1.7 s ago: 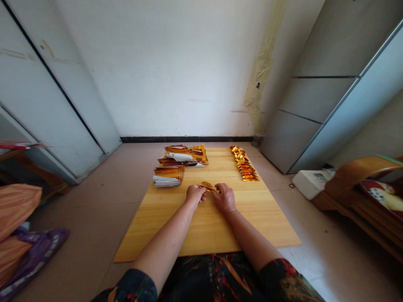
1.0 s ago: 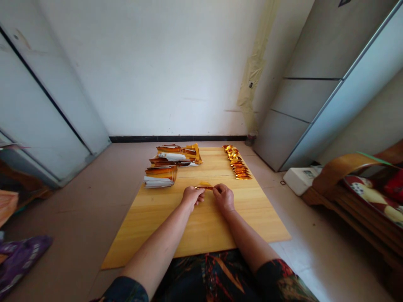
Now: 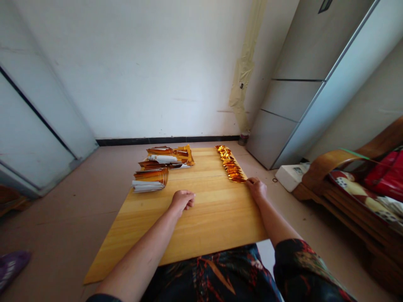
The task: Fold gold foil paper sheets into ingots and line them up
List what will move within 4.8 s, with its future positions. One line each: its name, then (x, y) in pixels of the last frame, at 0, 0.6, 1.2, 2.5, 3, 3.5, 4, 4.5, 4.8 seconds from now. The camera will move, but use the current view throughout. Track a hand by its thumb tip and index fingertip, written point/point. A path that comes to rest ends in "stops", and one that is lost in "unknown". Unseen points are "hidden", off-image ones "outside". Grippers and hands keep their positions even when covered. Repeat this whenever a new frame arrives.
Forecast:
gold foil sheet with white back: hidden hidden hidden (158, 167) (184, 179) (197, 193) (185, 192) (193, 184) (195, 196)
left hand: (196, 195)/(193, 197) (195, 196)/(194, 197) (180, 185)/(184, 185) (154, 167)/(153, 166) (183, 189)/(184, 190) (190, 193)/(191, 193) (180, 187)/(179, 186) (186, 185)/(186, 183) (194, 202)/(192, 204)
right hand: (247, 180)/(246, 181) (244, 179)/(245, 179) (204, 197)/(202, 200) (198, 196)/(196, 199) (203, 189)/(200, 176) (202, 197)/(200, 191) (201, 184)/(203, 180) (197, 181)/(196, 179) (200, 186)/(206, 173)

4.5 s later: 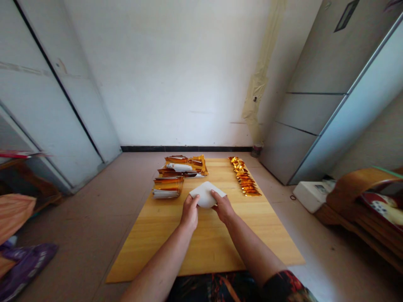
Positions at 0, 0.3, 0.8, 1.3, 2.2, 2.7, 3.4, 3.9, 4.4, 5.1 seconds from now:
gold foil sheet with white back: (207, 195) (208, 207) (207, 210) (209, 212) (206, 203) stops
left hand: (200, 195)/(200, 192) (207, 214)/(204, 215) (193, 219)/(203, 211) (202, 220)/(205, 221) (202, 205)/(201, 189) (202, 207)/(206, 207) (202, 212)/(206, 210) (203, 212)/(205, 212) (203, 213)/(204, 213) (204, 207)/(204, 207)
right hand: (211, 191)/(210, 189) (213, 197)/(219, 184) (211, 202)/(211, 192) (213, 211)/(209, 212) (215, 202)/(215, 195) (213, 202)/(213, 203) stops

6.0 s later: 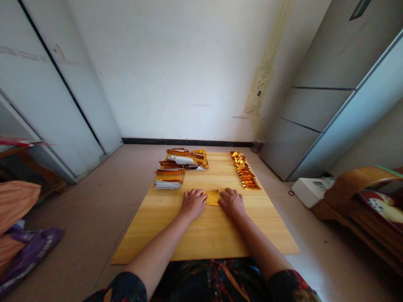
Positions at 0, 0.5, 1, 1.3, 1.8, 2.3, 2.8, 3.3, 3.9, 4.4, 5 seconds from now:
right hand: (221, 199)/(220, 193) (212, 207)/(207, 203) (218, 209)/(215, 207) (223, 206)/(219, 205) (208, 202)/(210, 190) (213, 204)/(213, 189) (225, 201)/(218, 190) (218, 206)/(214, 200) (213, 198)/(215, 204) (214, 200)/(212, 203) (214, 194)/(210, 194)

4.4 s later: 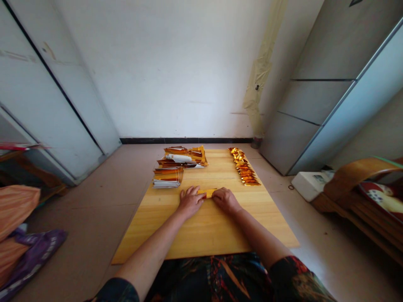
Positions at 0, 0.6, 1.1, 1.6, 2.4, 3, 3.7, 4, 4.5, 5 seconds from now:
left hand: (201, 200)/(205, 196) (200, 192)/(202, 190) (200, 193)/(198, 183) (199, 191)/(199, 185) (201, 190)/(202, 187) (204, 193)/(204, 193) (205, 202)/(207, 200) stops
right hand: (214, 197)/(212, 200) (214, 191)/(210, 192) (218, 191)/(216, 186) (218, 192)/(215, 189) (219, 193)/(218, 190) (217, 192)/(217, 194) (216, 192)/(216, 193) (211, 195)/(212, 188) (218, 196)/(219, 187) (222, 191)/(218, 185)

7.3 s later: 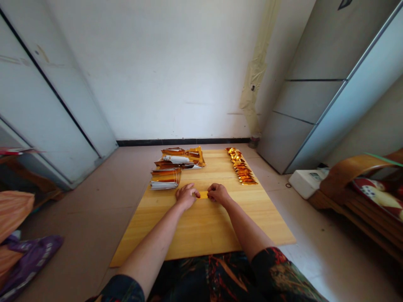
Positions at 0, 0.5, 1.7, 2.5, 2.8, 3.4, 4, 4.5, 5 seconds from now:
left hand: (194, 198)/(199, 197) (199, 199)/(198, 191) (197, 198)/(198, 196) (197, 199)/(203, 199) (201, 199)/(203, 199) (200, 198)/(203, 199) (201, 199)/(203, 200) (206, 199)/(207, 197) (206, 202)/(204, 199)
right hand: (210, 195)/(209, 192) (211, 197)/(206, 188) (211, 197)/(206, 193) (214, 198)/(215, 203) (216, 197)/(212, 192) (214, 200)/(210, 199) (214, 199)/(209, 197) (211, 198)/(210, 198) (211, 199)/(211, 202)

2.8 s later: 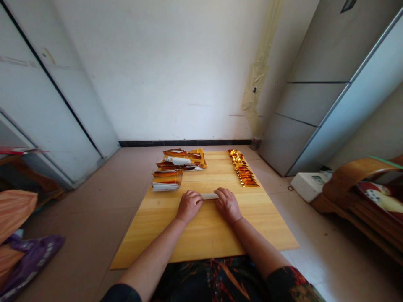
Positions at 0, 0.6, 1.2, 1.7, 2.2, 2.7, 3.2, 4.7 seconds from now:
right hand: (217, 199)/(213, 194) (215, 203)/(211, 201) (215, 201)/(210, 199) (212, 200)/(211, 200) (212, 201)/(212, 204) (218, 199)/(215, 200) (217, 197)/(217, 196) (214, 198)/(213, 199)

